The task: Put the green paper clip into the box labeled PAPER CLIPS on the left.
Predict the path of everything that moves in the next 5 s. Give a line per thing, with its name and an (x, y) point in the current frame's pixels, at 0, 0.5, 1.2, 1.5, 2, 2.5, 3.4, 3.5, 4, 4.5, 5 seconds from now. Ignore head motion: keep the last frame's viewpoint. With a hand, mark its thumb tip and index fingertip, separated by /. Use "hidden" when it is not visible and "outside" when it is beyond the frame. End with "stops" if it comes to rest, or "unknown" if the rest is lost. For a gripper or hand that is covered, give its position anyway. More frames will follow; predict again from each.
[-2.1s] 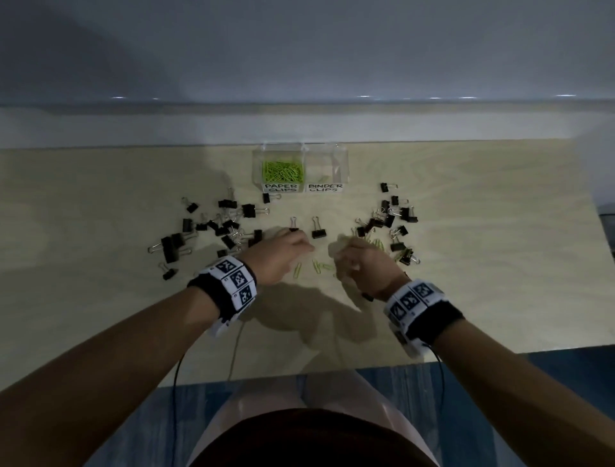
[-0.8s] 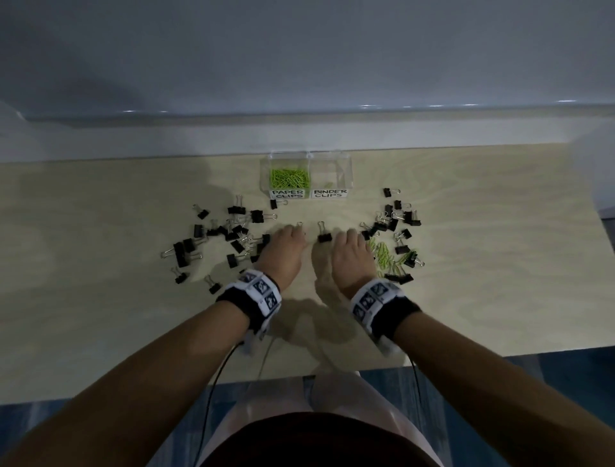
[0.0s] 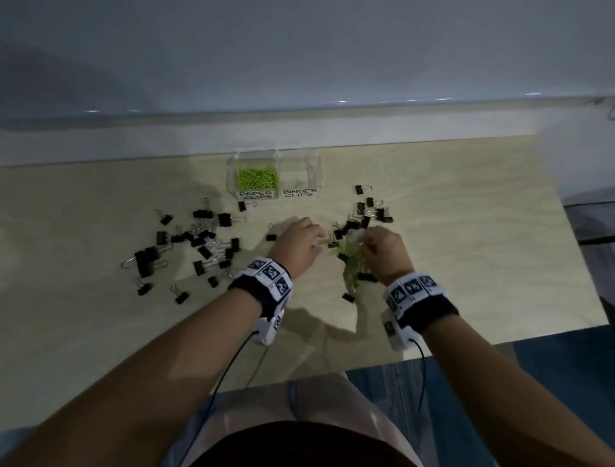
bunch of green paper clips: (353, 260) (353, 260) (353, 260) (359, 256) (336, 228) (311, 196) hidden hidden hidden hidden hidden
left hand: (319, 246)/(321, 235) (330, 247)/(327, 246) (355, 251)/(347, 239) (354, 272)/(350, 242) (338, 255)/(338, 250) (287, 200)/(286, 192) (294, 248)/(298, 237) (291, 249)/(290, 240) (281, 257)/(289, 252) (366, 251)/(362, 253) (367, 263)/(368, 257)
right hand: (365, 245)/(359, 246) (345, 264)/(352, 259) (389, 262)/(388, 258) (363, 250)/(360, 248) (352, 250)/(348, 251) (315, 204)/(312, 202) (348, 244)/(342, 244) (347, 245)/(344, 245) (349, 279)/(346, 261) (401, 247)/(400, 252) (399, 256)/(400, 262)

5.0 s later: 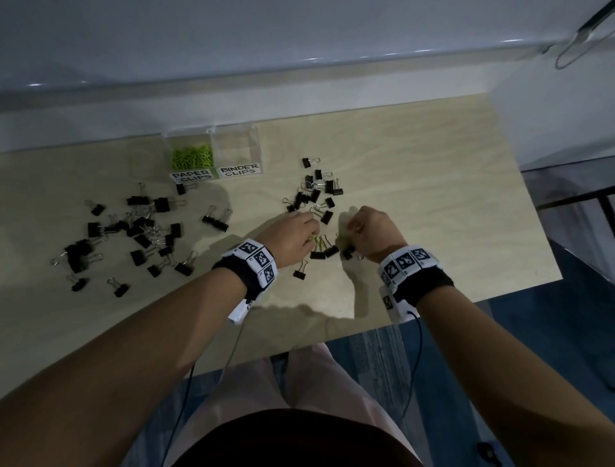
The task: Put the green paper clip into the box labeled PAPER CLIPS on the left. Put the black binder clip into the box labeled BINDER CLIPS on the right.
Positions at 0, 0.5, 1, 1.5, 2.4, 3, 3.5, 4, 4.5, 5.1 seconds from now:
left hand: (315, 238)/(318, 232) (301, 231)/(299, 230) (188, 152)/(186, 157) (226, 195)/(231, 191) (303, 246)/(309, 237) (263, 212)/(269, 207) (161, 165)/(157, 162) (150, 255)/(125, 243) (112, 202)/(97, 195) (164, 142)/(165, 172)
right hand: (349, 229)/(351, 235) (344, 234)/(340, 230) (215, 151)/(210, 151) (278, 196)/(265, 197) (328, 257)/(336, 252) (334, 211)/(341, 196) (283, 225)/(287, 192) (284, 250)/(312, 226) (292, 176)/(303, 154) (256, 177)/(250, 170)

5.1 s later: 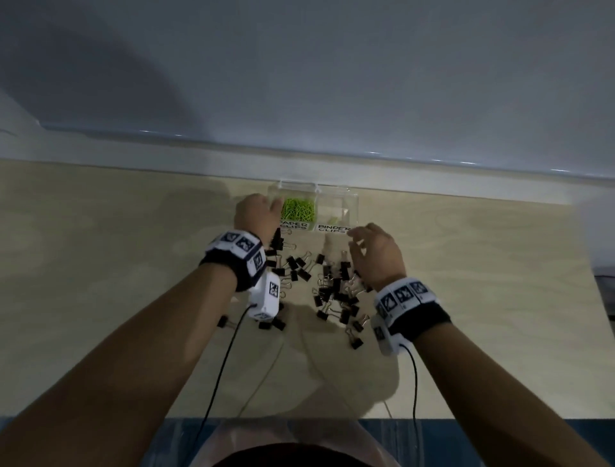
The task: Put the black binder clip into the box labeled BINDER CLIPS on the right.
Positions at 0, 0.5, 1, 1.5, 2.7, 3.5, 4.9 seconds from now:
clear two-compartment labeled box: (317, 208) (311, 213) (310, 215) (302, 206) (313, 208) stops
left hand: (283, 195)/(275, 219) (272, 219)/(277, 215) (274, 219)/(276, 209) (278, 210)/(277, 218) (297, 268)/(295, 266) (295, 204)/(298, 199) (320, 235)/(319, 238)
right hand: (353, 242)/(347, 234) (341, 217)/(333, 214) (336, 219)/(334, 219) (305, 202)/(304, 207) (335, 278)/(329, 277) (358, 207)/(354, 201) (342, 288)/(347, 284)

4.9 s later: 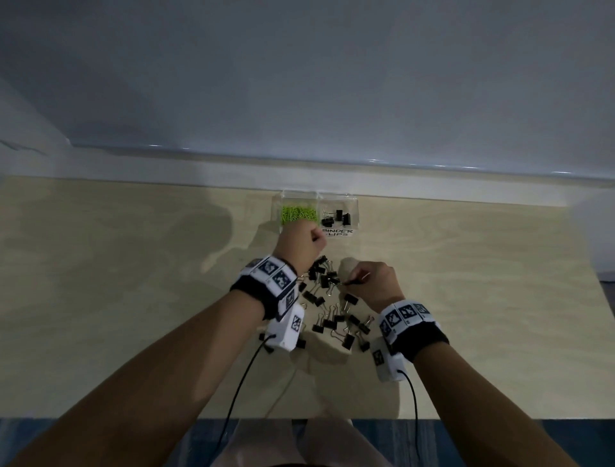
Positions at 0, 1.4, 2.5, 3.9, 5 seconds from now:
left hand: (324, 238)/(323, 241) (287, 285)/(292, 267) (287, 294)/(286, 295) (250, 297)/(258, 285) (262, 314)/(262, 305)
right hand: (347, 289)/(351, 285) (346, 301)/(334, 285) (319, 297)/(313, 291) (302, 266)/(292, 262) (281, 321)/(278, 303)

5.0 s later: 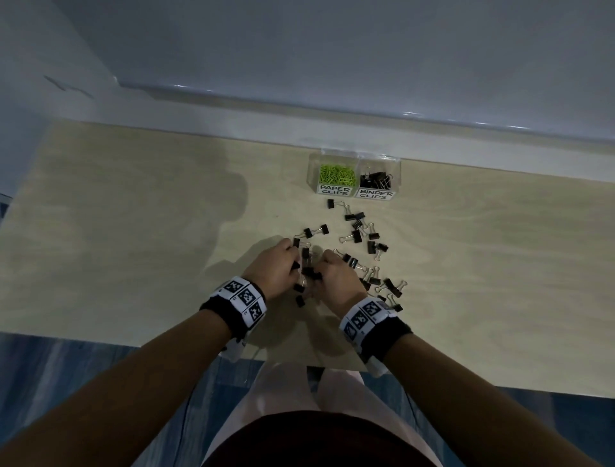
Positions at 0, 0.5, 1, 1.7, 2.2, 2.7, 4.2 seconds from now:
black binder clip: (296, 266) (353, 179) hidden hidden hidden hidden hidden
black binder clip: (313, 274) (394, 188) hidden hidden hidden hidden hidden
black binder clip: hidden hidden hidden (372, 233) (351, 246) (378, 234) hidden
left hand: (297, 268)/(296, 260) (360, 180)/(359, 179) (358, 191)/(364, 186) (331, 264)/(329, 259) (339, 265)/(340, 256) (332, 214)/(336, 214) (351, 309)/(349, 295)
right hand: (315, 276)/(312, 260) (385, 195)/(390, 188) (392, 208)/(384, 204) (368, 239)/(362, 234) (357, 245)/(348, 235) (369, 231)/(369, 238) (373, 307)/(371, 300)

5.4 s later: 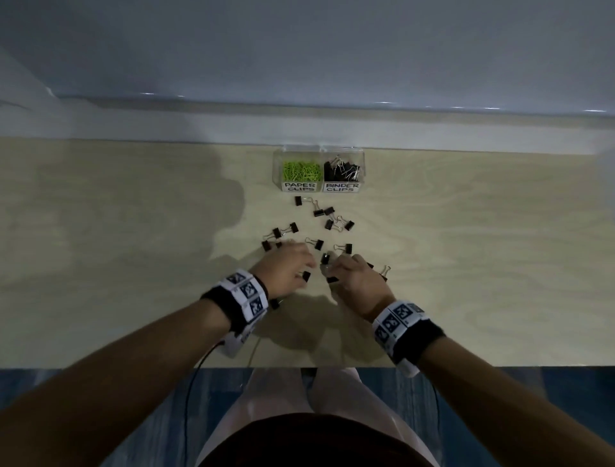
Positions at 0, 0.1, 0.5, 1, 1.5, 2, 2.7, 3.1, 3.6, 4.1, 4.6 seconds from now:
black binder clip: (280, 245) (280, 245) (280, 245) (287, 250) (284, 244) (333, 152) hidden hidden hidden hidden hidden
black binder clip: (332, 279) (331, 279) (334, 267) (343, 251) (354, 234) (355, 158) hidden hidden hidden hidden hidden
black binder clip: hidden hidden hidden hidden hidden hidden (303, 243) (296, 244) (293, 236) (331, 172) hidden
black binder clip: (329, 224) (329, 224) (329, 224) (329, 224) (329, 224) (329, 224) (326, 227) (334, 228) (357, 227) (373, 168) hidden
left hand: (306, 279)/(314, 264) (309, 284)/(320, 272) (280, 243)/(283, 230) (290, 253)/(291, 245) (283, 248)/(287, 247) (333, 157)/(340, 151) (304, 257)/(312, 233) (300, 252)/(297, 243) (300, 244)/(296, 242) (339, 177)/(336, 179) (329, 202)/(333, 193)
right hand: (336, 288)/(327, 278) (340, 288)/(324, 273) (343, 276)/(331, 267) (342, 281)/(335, 272) (344, 242)/(341, 240) (356, 156)/(348, 156) (328, 237)/(322, 219) (337, 236)/(332, 226) (357, 234)/(348, 233) (363, 171)/(362, 169) (356, 231)/(348, 226)

